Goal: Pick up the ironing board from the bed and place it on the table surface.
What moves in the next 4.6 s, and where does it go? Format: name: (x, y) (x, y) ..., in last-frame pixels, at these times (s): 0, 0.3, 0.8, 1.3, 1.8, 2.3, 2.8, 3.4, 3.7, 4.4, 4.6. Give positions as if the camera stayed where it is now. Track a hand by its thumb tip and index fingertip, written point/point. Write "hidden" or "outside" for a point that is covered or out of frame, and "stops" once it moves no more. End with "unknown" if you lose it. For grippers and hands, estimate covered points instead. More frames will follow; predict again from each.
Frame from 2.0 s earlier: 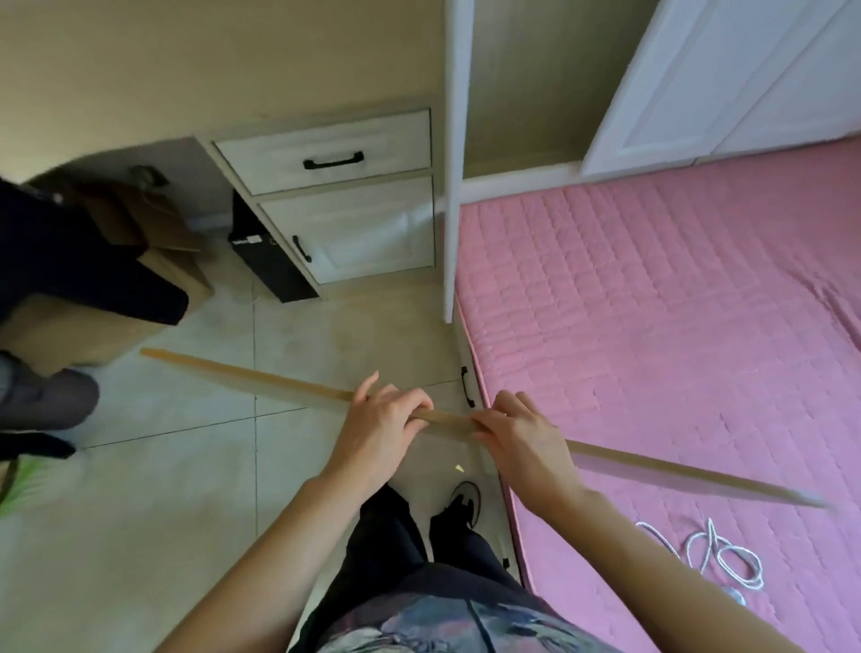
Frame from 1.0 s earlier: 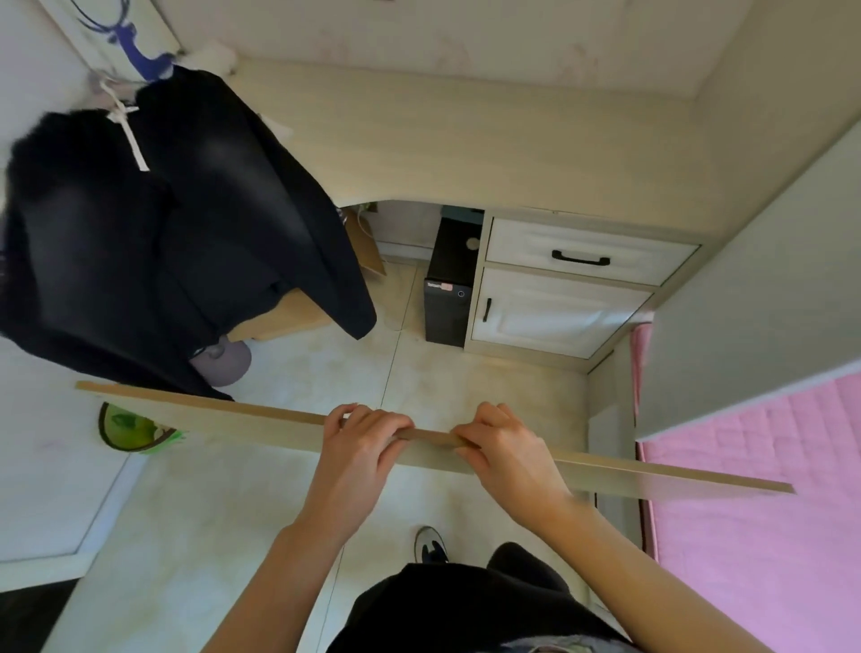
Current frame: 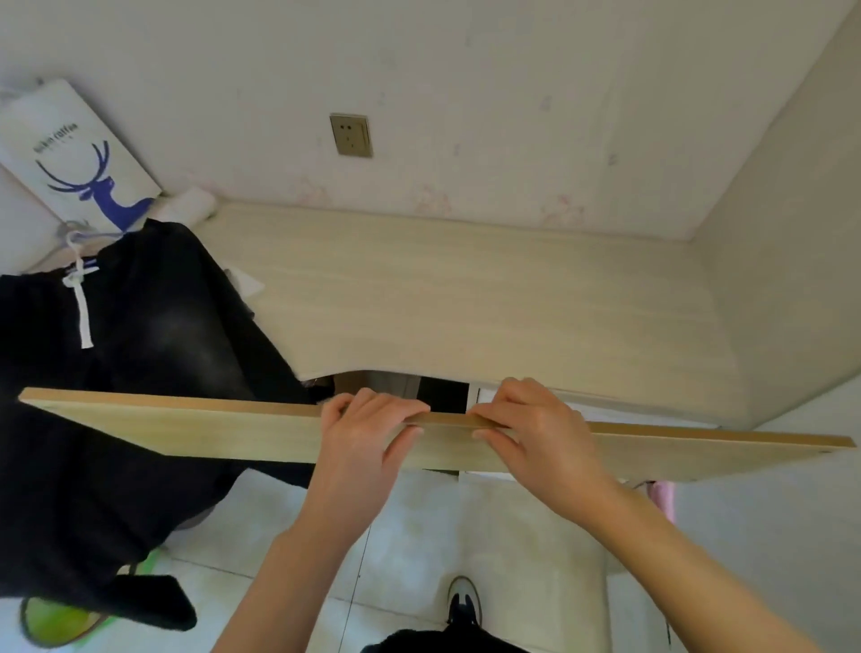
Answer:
long wooden board: (441, 443) (476, 362) (472, 270) (461, 248) (463, 251) (459, 247) (456, 258) (454, 286) (455, 291) stops
left hand: (418, 422)/(426, 411) (453, 339)/(459, 330) (458, 248)/(465, 244) (446, 236)/(453, 230) (439, 248)/(445, 239) (431, 238)/(436, 217) (425, 256)/(425, 226) (420, 287)/(414, 268) (421, 293)/(415, 274) (419, 293)/(414, 276) (412, 294)/(406, 279)
right hand: (477, 429)/(464, 413) (503, 348)/(496, 335) (496, 264)/(491, 251) (481, 239)/(474, 230) (471, 242)/(465, 239) (469, 224)/(465, 221) (465, 238)/(470, 219) (462, 264)/(472, 248) (462, 270)/(471, 255) (465, 272)/(472, 255) (487, 301)/(496, 283)

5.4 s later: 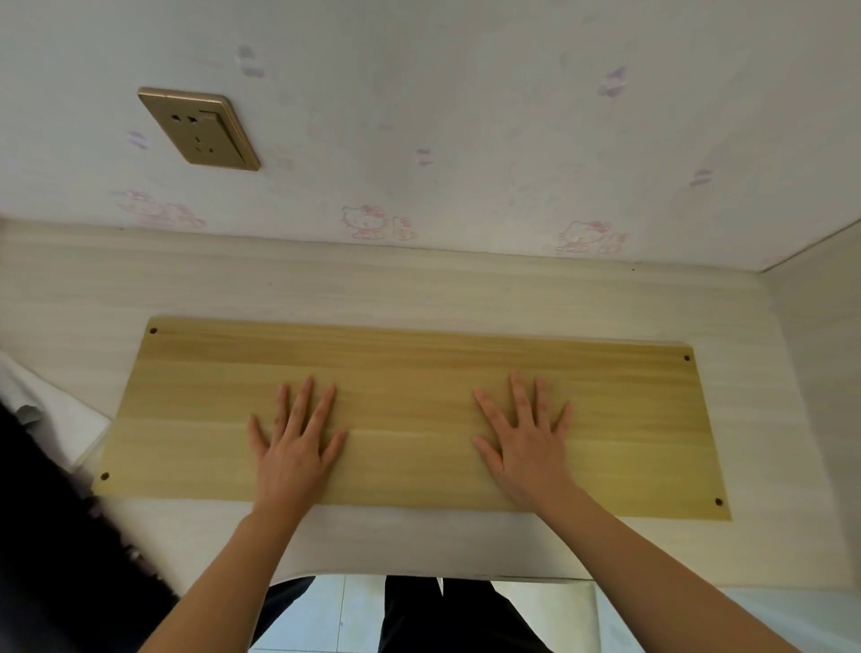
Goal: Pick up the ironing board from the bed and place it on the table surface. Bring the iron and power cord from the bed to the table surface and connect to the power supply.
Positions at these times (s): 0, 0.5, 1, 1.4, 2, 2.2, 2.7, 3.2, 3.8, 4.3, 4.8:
left hand: (342, 431)/(327, 390) (336, 425)/(320, 383) (372, 451)/(354, 413) (431, 502)/(436, 476) outside/(559, 627) outside outside outside outside outside outside
right hand: (475, 435)/(483, 391) (467, 426)/(475, 381) (482, 447)/(499, 400) (492, 541)/(516, 498) outside outside outside outside outside outside outside

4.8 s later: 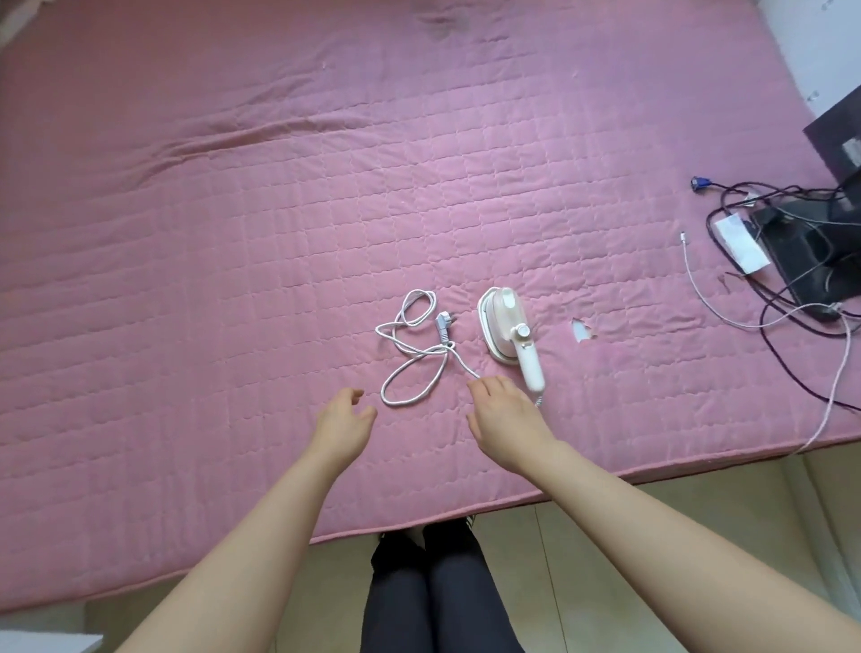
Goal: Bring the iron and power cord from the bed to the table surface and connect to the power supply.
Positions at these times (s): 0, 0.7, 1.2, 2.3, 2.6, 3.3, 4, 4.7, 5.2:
small white iron: (514, 334) (514, 334) (514, 334) (514, 334) (514, 334) (514, 328) (517, 325) (520, 332) (465, 349)
white iron resting base: (491, 337) (491, 337) (491, 337) (491, 337) (491, 337) (491, 337) (488, 323) (471, 351) (387, 368)
white power cord with plug: (421, 349) (421, 349) (424, 355) (441, 381) (436, 375) (460, 354) (474, 344) (445, 358) (349, 394)
left hand: (368, 406)/(360, 391) (388, 326)/(374, 320) (429, 344)/(410, 309) (438, 413)/(423, 364) (422, 394)/(417, 376) (474, 364)/(476, 357) (490, 344)/(485, 348) (456, 365)/(455, 367) (371, 396)/(371, 403)
right hand: (473, 410)/(475, 392) (444, 361)/(441, 333) (447, 390)/(435, 384) (449, 391)/(471, 370) (466, 383)/(467, 370) (513, 351)/(535, 339) (516, 346)/(530, 355) (520, 359)/(531, 371) (465, 395)/(482, 409)

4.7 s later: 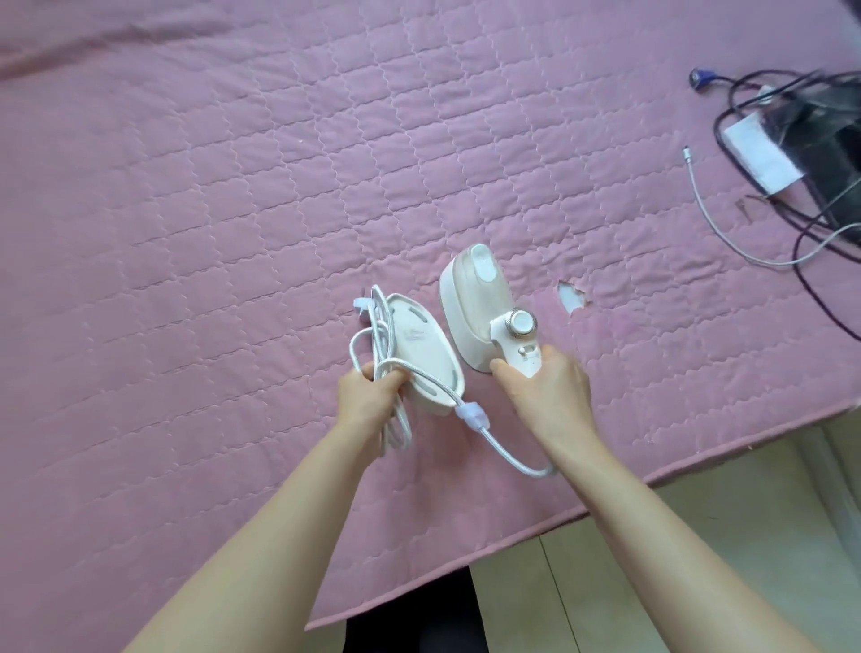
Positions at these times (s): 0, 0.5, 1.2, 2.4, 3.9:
small white iron: (492, 316) (373, 417) hidden hidden hidden
white iron resting base: (422, 353) (163, 506) hidden hidden hidden
white power cord with plug: (385, 370) (138, 538) outside hidden hidden
left hand: (403, 378)/(401, 384) (200, 527)/(195, 547) outside unknown
right hand: (499, 360)/(517, 378) (390, 539)/(439, 554) unknown

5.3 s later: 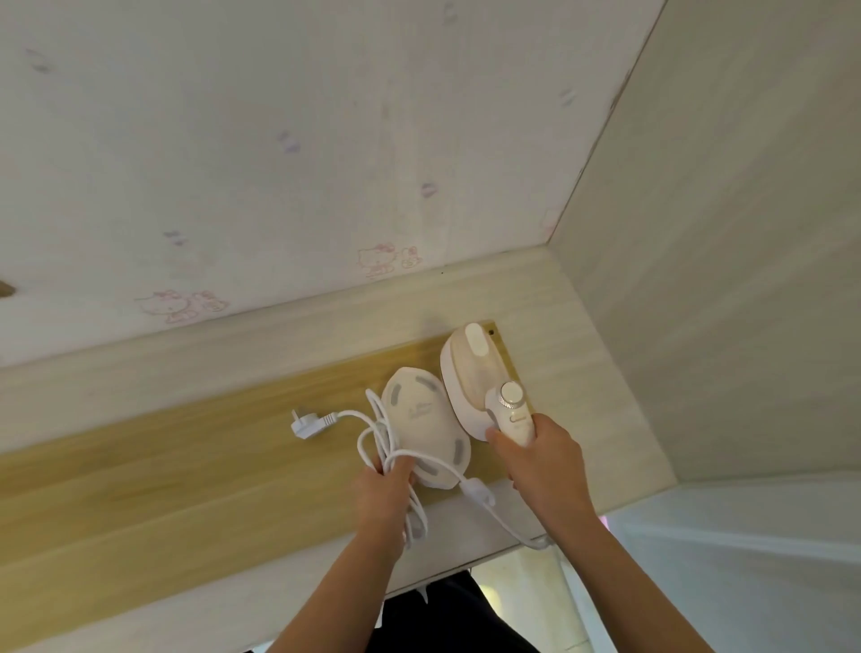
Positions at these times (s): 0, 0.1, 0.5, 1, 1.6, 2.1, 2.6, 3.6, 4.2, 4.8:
small white iron: (486, 386) (489, 385) (472, 396) (432, 417) (423, 413) (438, 408) stops
white iron resting base: (425, 427) (428, 424) (420, 424) (396, 408) stops
white power cord with plug: (386, 455) (392, 452) (377, 454) (325, 471) (299, 470) (271, 478) (224, 501) (256, 502) (139, 549) (27, 526)
left hand: (407, 459)/(411, 473) (416, 457)/(419, 471) (405, 461)/(405, 468) (350, 484)/(352, 491) (327, 474)/(324, 470) (315, 487)/(278, 455) (214, 474)/(206, 473) outside (6, 478)/(27, 466) outside
right hand: (490, 429)/(509, 439) (493, 428)/(513, 439) (480, 437)/(498, 447) (439, 458)/(458, 461) (422, 459)/(443, 452) (326, 450)/(337, 418) (260, 470)/(254, 480) (345, 429)/(353, 434) (85, 403)/(87, 413) outside

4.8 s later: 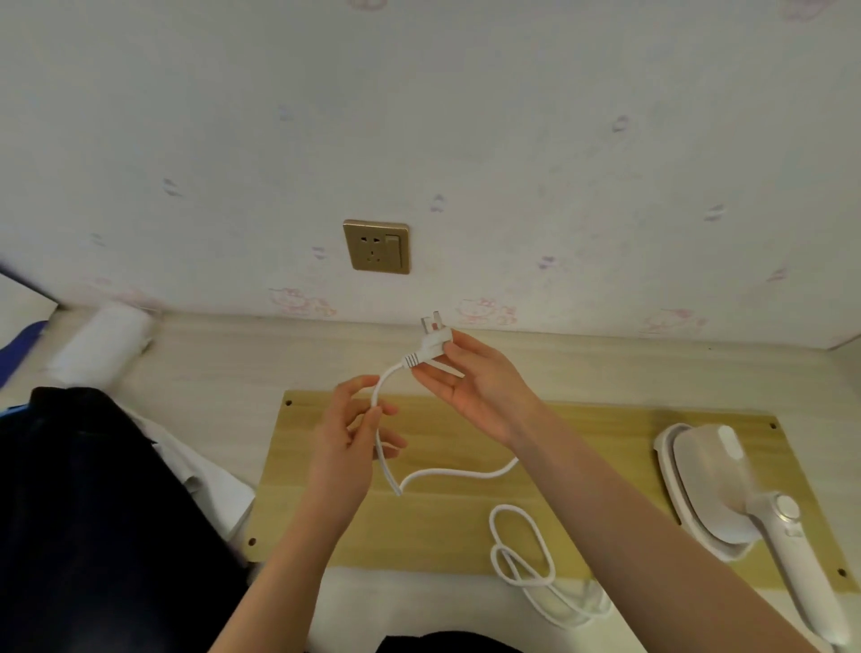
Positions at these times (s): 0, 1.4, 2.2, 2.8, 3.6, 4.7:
white power cord with plug: (464, 474) (399, 342) (394, 340) (400, 349) (530, 528) (530, 528)
left hand: (374, 407)/(382, 379) (367, 292)/(372, 286) (359, 271)/(370, 272) (357, 275)/(368, 281) (468, 507)/(465, 481) outside
right hand: (439, 349)/(425, 336) (372, 283)/(382, 268) (374, 266)/(381, 262) (373, 260)/(384, 266) (532, 509)/(524, 471) outside

